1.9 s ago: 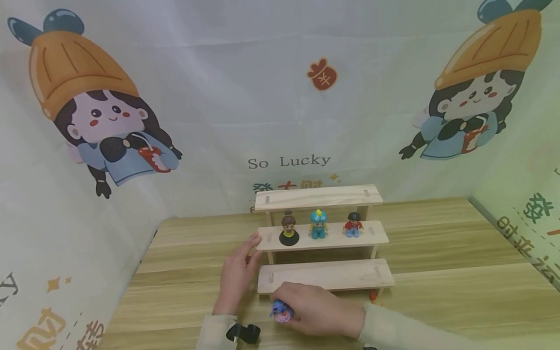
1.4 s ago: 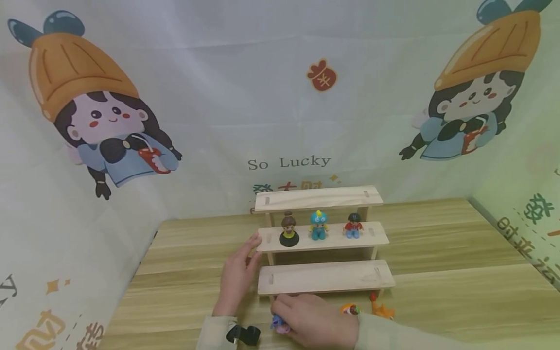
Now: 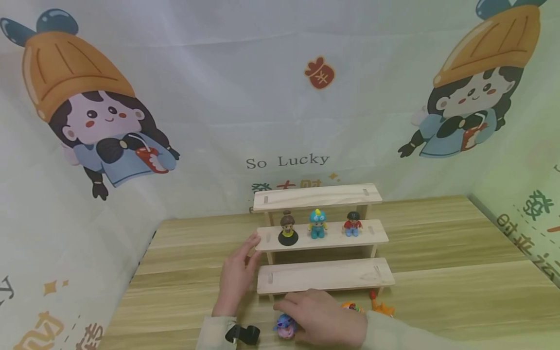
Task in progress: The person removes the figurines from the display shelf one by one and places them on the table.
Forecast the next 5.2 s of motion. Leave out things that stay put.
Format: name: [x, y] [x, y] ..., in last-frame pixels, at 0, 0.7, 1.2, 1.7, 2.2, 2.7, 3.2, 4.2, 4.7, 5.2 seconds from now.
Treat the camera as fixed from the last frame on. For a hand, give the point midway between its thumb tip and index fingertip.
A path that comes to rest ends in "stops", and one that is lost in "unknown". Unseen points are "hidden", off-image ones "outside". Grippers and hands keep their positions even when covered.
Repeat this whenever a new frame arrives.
red-shirted figurine with black cap: [352, 224] [352, 224] [352, 224] [352, 224] [352, 224] [352, 224] [353, 223] [368, 249] [382, 280] [386, 318]
right hand: [276, 312] [296, 291] [319, 287] [343, 258] [354, 228] [345, 217] [342, 221] [356, 244] [368, 274] [370, 308]

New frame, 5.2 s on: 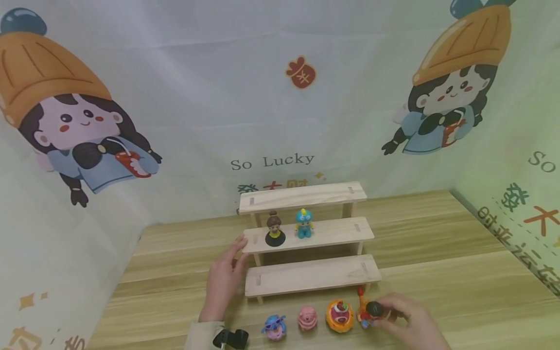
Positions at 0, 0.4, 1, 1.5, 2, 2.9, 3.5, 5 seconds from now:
red-shirted figurine with black cap: [372, 314] [373, 335] [367, 341] stops
right hand: [357, 305] [357, 323] [351, 329] [350, 328] [361, 328] [365, 275] [345, 247] [298, 215]

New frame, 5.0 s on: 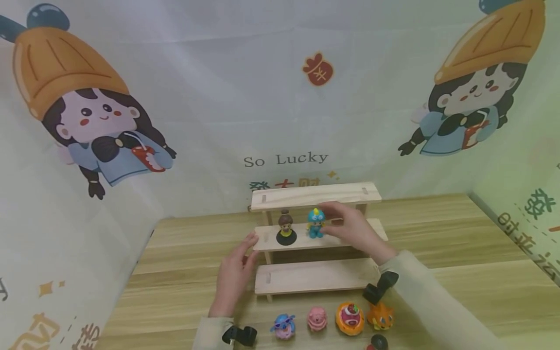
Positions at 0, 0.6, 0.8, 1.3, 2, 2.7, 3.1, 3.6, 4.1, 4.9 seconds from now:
teal figurine with yellow crest: [316, 223] [316, 223] [317, 224] [325, 232] [333, 263] [334, 316] [335, 337] [335, 347] stops
right hand: [309, 214] [305, 217] [306, 218] [313, 226] [320, 257] [319, 307] [320, 325] [318, 334] [320, 336] [318, 328]

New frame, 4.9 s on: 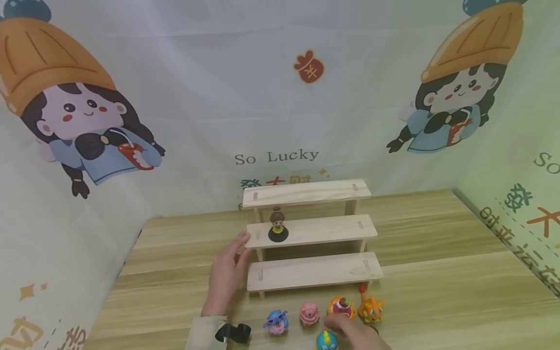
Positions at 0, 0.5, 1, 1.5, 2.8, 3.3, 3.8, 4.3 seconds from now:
yellow-dressed girl figurine on black base: [277, 226] [277, 226] [277, 226] [277, 226] [278, 225] [277, 225] [279, 228] [280, 248]
right hand: [310, 323] [315, 298] [308, 257] [305, 228] [270, 218] [268, 216] [269, 217] [268, 231]

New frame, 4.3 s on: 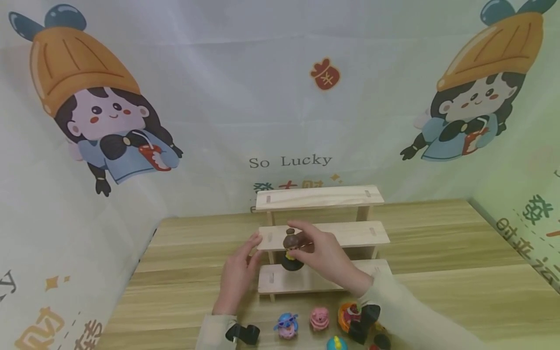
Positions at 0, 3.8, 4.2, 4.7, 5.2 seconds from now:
yellow-dressed girl figurine on black base: [292, 251] hidden outside outside hidden
right hand: [280, 233] [270, 335] [304, 316] [360, 257] unknown

